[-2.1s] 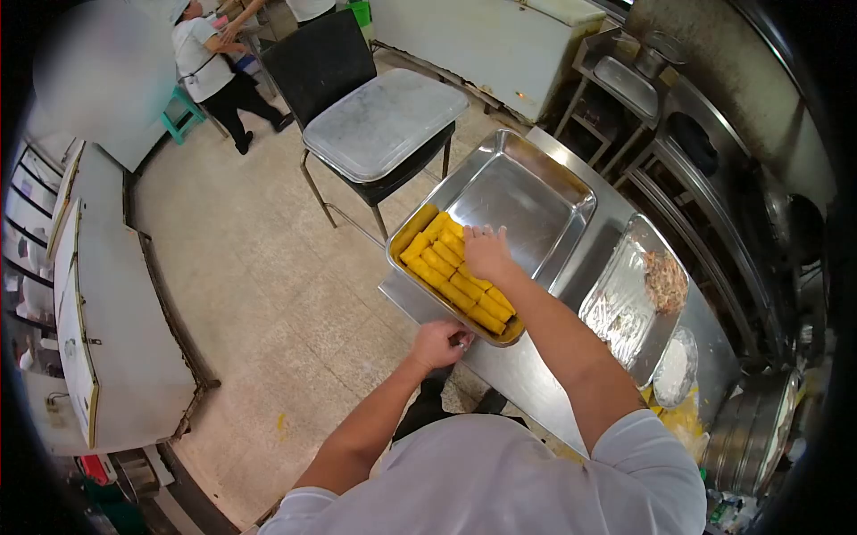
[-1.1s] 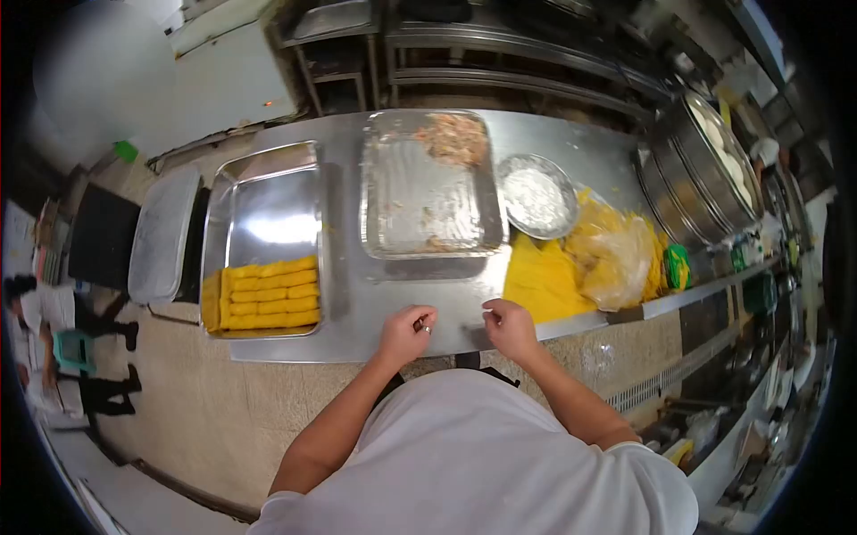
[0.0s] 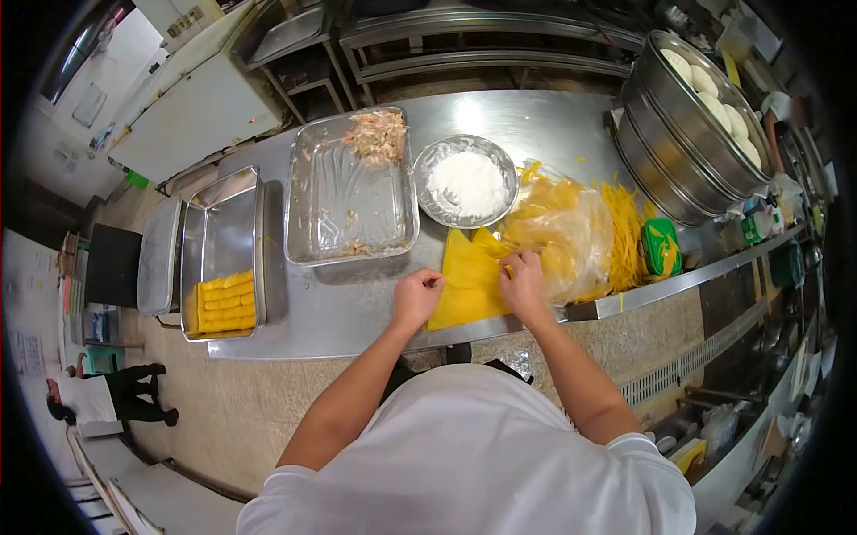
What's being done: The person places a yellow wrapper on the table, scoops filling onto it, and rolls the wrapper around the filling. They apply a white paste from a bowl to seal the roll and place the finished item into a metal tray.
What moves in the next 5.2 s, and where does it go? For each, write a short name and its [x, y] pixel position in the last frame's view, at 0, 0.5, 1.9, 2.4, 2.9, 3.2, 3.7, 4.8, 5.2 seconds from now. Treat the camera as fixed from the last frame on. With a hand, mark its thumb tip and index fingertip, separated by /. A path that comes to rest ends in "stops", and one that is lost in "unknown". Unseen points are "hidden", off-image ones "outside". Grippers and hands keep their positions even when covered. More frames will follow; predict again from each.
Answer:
yellow triangular wrapper: [471, 278] [479, 274] [487, 274] [484, 275] [464, 273] [374, 307] [341, 310] [349, 305] [349, 305]
left hand: [441, 282]/[438, 279] [459, 285]/[450, 275] [475, 284]/[465, 277] [454, 285]/[452, 288] [427, 278]/[435, 279] [356, 301]/[361, 295] [319, 309]/[308, 294] [331, 320]/[327, 306] [331, 321]/[327, 307]
right hand: [504, 266]/[505, 262] [461, 275]/[462, 277] [505, 280]/[499, 281] [518, 272]/[515, 272] [475, 280]/[475, 275] [362, 334]/[358, 324] [372, 315]/[369, 303] [374, 182]/[375, 174] [361, 136]/[357, 134]

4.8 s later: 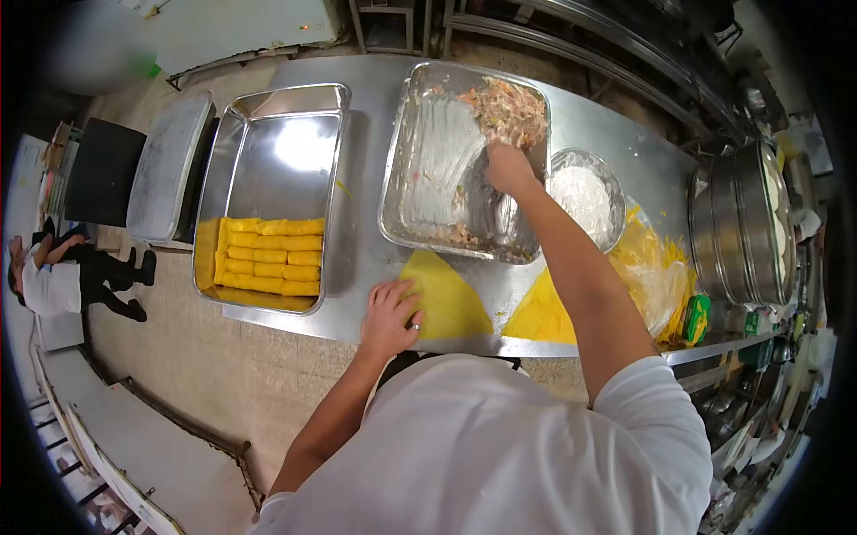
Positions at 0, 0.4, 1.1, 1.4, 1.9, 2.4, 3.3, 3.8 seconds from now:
left hand: [418, 314]/[418, 298] [417, 315]/[417, 299] [448, 324]/[451, 297] [448, 326]/[449, 295] [450, 327]/[453, 294] [456, 330]/[455, 293] [434, 320]/[427, 293] [435, 320]/[426, 295]
right hand: [495, 164]/[494, 153] [514, 114]/[507, 108] [483, 302]/[485, 301] [474, 305]/[477, 300] [487, 293]/[496, 293] [646, 284]/[643, 282] [535, 150]/[534, 143] [502, 117]/[511, 114]

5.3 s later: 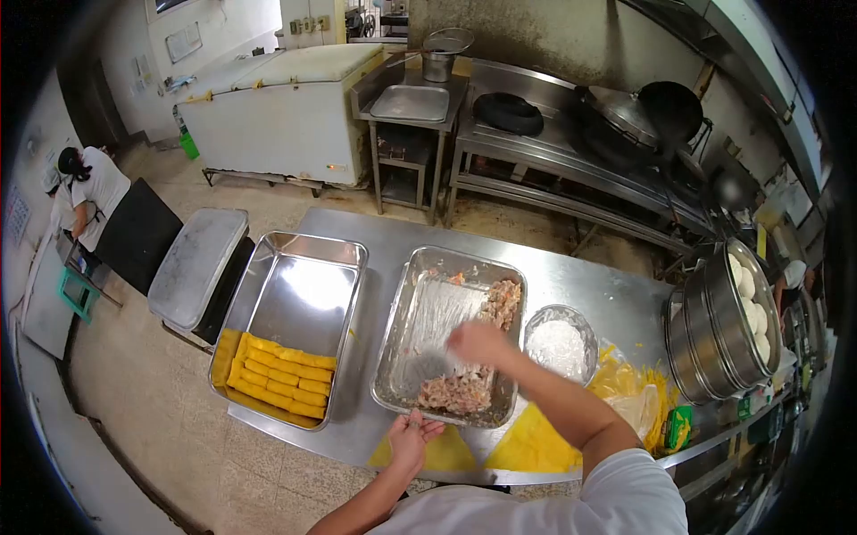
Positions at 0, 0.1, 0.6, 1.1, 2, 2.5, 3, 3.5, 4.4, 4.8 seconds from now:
metal tray of meat filling: [450, 336] [450, 336] [456, 335] [456, 328] [450, 325] [448, 322] [446, 321] [435, 315] stops
left hand: [418, 412]/[421, 416] [418, 413]/[423, 418] [422, 409]/[425, 412] [427, 402]/[427, 405] [424, 402]/[429, 401] [422, 397]/[426, 396] [424, 395]/[428, 397] stops
right hand: [451, 345]/[454, 345] [481, 293]/[486, 294] [461, 385]/[468, 387] [469, 364]/[470, 365] [400, 294]/[402, 292] [407, 271]/[409, 270] [406, 295]/[406, 292] [388, 369]/[389, 370] [457, 280]/[464, 283] [462, 312]/[467, 311]

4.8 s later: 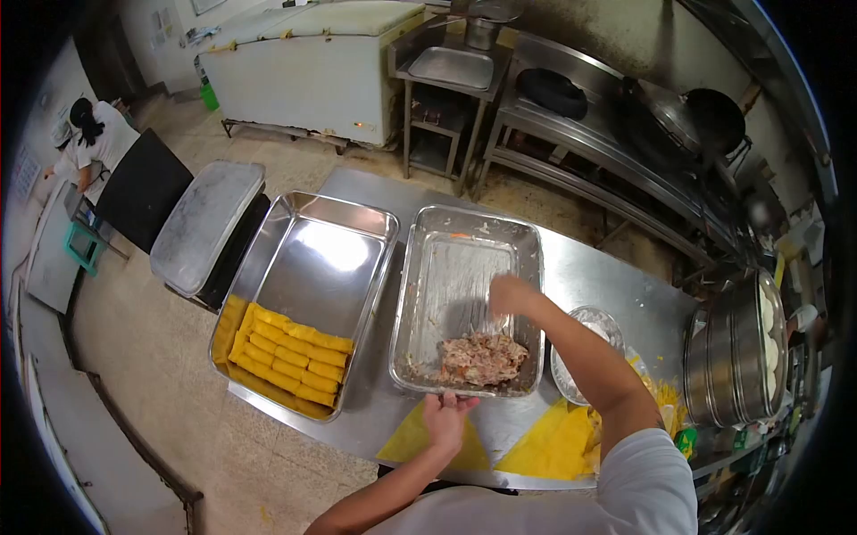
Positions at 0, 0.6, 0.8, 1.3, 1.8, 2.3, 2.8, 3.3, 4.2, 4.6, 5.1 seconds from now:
metal tray of meat filling: [467, 301] [472, 303] [473, 303] [472, 301] [482, 306] [481, 309] [479, 310] [480, 310] [485, 308] stops
left hand: [450, 390]/[452, 388] [448, 385]/[453, 384] [448, 383]/[453, 381] [450, 385]/[452, 383] [448, 383]/[452, 379] [449, 382]/[455, 379] [449, 381]/[454, 376] [450, 380]/[453, 382] [451, 378]/[456, 379] [457, 372]/[459, 372] [459, 441]/[460, 416]
right hand: [496, 302]/[500, 301] [477, 360]/[491, 357] [481, 325]/[491, 320] [498, 259]/[497, 254] [519, 355]/[518, 353] [460, 350]/[469, 350] [443, 317]/[451, 317] [483, 362]/[486, 360] [489, 356]/[503, 361] [507, 358]/[512, 351] [506, 383]/[511, 365]

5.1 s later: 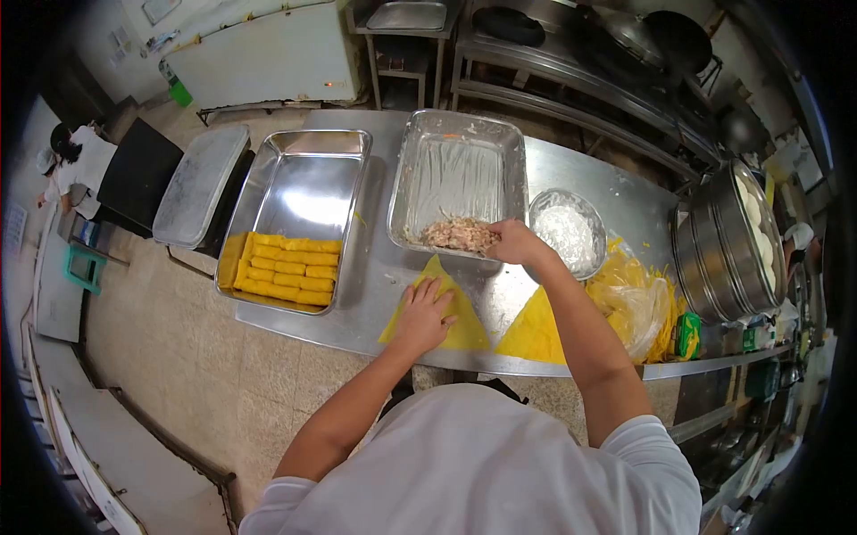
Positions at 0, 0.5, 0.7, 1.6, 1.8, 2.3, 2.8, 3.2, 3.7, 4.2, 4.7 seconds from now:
portion of minced meat filling: hidden [482, 248] [475, 248] [424, 325] [423, 326] [431, 326] stops
left hand: [454, 320]/[450, 294] [451, 327]/[448, 301] [451, 327]/[448, 301] [407, 336]/[404, 320] stops
right hand: [487, 252]/[490, 237] [482, 261]/[485, 249] [475, 260]/[476, 251] [424, 325]/[421, 324] [432, 326]/[427, 323] [460, 270]/[459, 263] [458, 298]/[450, 293] [449, 326]/[440, 323] [455, 324]/[451, 323] [473, 245]/[472, 238] [490, 242]/[489, 239]

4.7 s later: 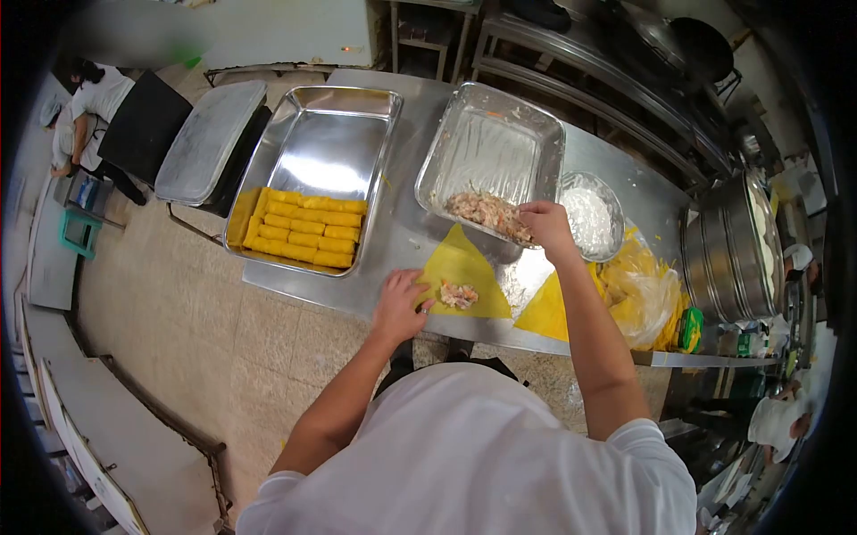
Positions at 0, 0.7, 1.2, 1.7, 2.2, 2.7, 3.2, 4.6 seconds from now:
right hand: [521, 214]/[520, 211] [532, 215]/[528, 211] [523, 220]/[515, 212] [472, 299]/[466, 288] [459, 303]/[456, 289] [460, 301]/[456, 291] [521, 246]/[518, 240] [488, 252]/[485, 253]

